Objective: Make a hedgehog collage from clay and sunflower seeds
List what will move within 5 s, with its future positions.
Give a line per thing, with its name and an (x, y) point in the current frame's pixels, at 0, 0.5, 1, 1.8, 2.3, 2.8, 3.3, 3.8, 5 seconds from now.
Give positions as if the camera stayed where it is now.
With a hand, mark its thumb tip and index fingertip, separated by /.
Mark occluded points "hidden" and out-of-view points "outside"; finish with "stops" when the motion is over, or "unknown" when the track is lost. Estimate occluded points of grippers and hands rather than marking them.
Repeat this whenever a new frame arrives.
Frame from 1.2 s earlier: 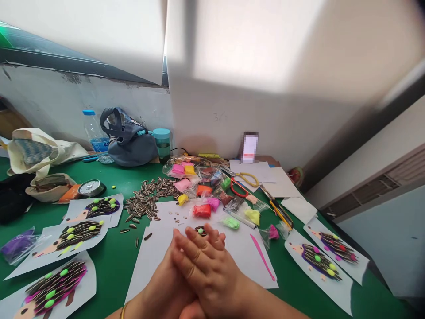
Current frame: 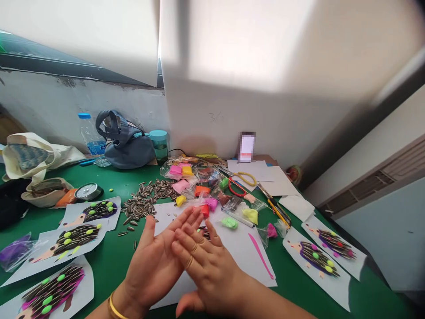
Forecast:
left hand: (154, 217)/(196, 208) (155, 217)/(196, 209) (160, 218)/(202, 213) (155, 215)/(196, 207) (161, 215)/(201, 212) (177, 218)/(181, 216) (178, 225)/(184, 220) stops
right hand: outside/(173, 247) outside/(167, 259) outside/(167, 258) (182, 285)/(175, 255) (197, 255)/(190, 258) (215, 227)/(210, 226) (214, 227)/(209, 225) (214, 231)/(208, 229) (208, 236)/(205, 237)

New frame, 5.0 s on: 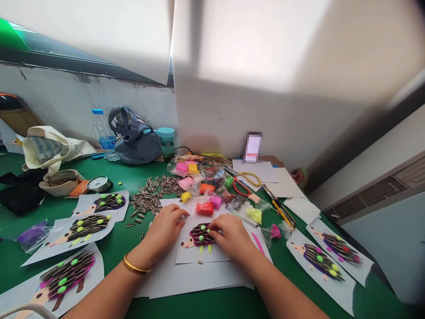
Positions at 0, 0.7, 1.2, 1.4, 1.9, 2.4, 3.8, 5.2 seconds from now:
bag of pale yellow clay: (254, 214) (254, 214) (254, 214) (254, 214) (254, 214) (254, 214) (254, 214) (209, 233)
left hand: (183, 221)/(189, 216) (182, 221)/(189, 216) (183, 221)/(189, 215) (183, 220)/(188, 215) (182, 220)/(188, 215) (176, 213)/(181, 209) (185, 221)/(189, 219) (197, 228)/(195, 231)
right hand: (212, 232)/(209, 232) (212, 230)/(212, 233) (211, 231)/(210, 232) (210, 230)/(208, 231) (213, 226)/(210, 227) (224, 216)/(220, 218) (260, 202)/(258, 201) (208, 243)/(202, 225)

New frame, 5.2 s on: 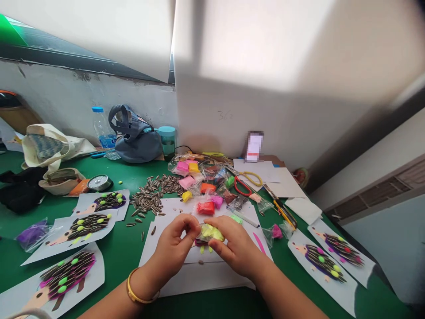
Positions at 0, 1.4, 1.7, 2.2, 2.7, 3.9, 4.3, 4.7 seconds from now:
left hand: (198, 228)/(197, 231) (207, 237)/(205, 238) (202, 236)/(203, 239) (202, 238)/(210, 230) (202, 238)/(206, 240) (201, 239)/(211, 230) (200, 235)/(200, 237) (194, 225)/(198, 214)
right hand: (209, 243)/(204, 224) (209, 237)/(208, 239) (210, 238)/(209, 242) (208, 239)/(209, 236) (213, 238)/(212, 239) (208, 243)/(207, 228) (208, 241)/(206, 231) (210, 235)/(210, 216)

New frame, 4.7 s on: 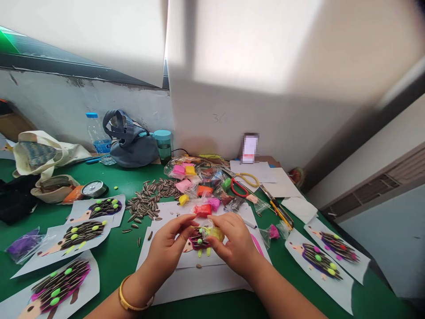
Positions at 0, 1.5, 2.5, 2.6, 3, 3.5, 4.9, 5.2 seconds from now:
bag of pale yellow clay: (214, 235) hidden (246, 210) stops
left hand: (191, 229)/(195, 217) (193, 229)/(197, 231) (172, 226)/(212, 225) (177, 229)/(217, 232) (159, 213)/(202, 212) (157, 213)/(201, 210) (160, 211)/(201, 209) (203, 245)/(209, 241)
right hand: (207, 238)/(207, 219) (245, 208)/(241, 196) outside/(166, 257) (176, 318)/(176, 242) outside/(166, 259) outside/(168, 255) (204, 255)/(188, 253) (206, 252)/(204, 247)

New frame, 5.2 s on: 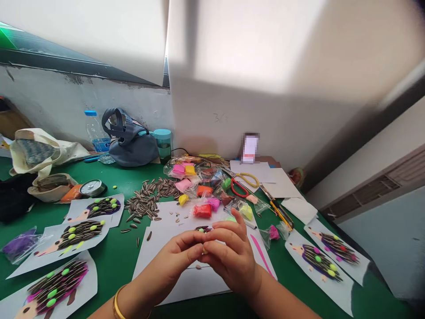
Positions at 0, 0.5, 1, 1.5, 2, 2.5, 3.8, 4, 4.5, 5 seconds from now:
small pale yellow clay ball: hidden (203, 248) (202, 246) (203, 245) (215, 228) (224, 215) (222, 240) (223, 242) (213, 245) (211, 245)
left hand: (203, 246)/(209, 242) (206, 249)/(204, 251) (208, 249)/(206, 252) (208, 247)/(209, 252) (208, 245)/(207, 252) (183, 221)/(189, 217) (185, 229)/(193, 226) stops
right hand: (206, 254)/(204, 248) (208, 247)/(202, 247) (206, 248)/(203, 248) (205, 252)/(205, 248) (203, 252)/(199, 245) (229, 219)/(223, 211) (223, 241)/(219, 241) (224, 245)/(222, 244) (217, 247)/(215, 246) (216, 246)/(212, 247)

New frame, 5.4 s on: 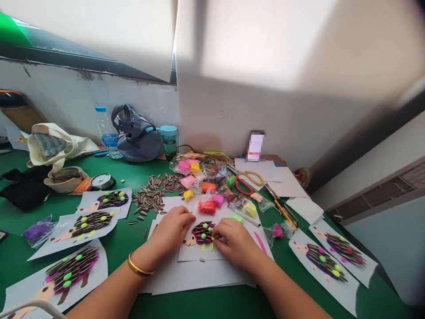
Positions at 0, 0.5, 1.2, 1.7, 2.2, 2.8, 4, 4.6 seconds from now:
left hand: (190, 223)/(197, 221) (190, 223)/(197, 221) (190, 223)/(197, 221) (190, 223)/(197, 221) (181, 217)/(193, 215) (178, 204)/(183, 199) (178, 209)/(180, 210) (197, 236)/(195, 237)
right hand: (218, 239)/(214, 239) (217, 242)/(213, 240) (213, 239)/(210, 239) (233, 217)/(228, 216) (236, 218)/(238, 211) (232, 218)/(231, 215) (230, 220)/(229, 219) (229, 220)/(230, 220)

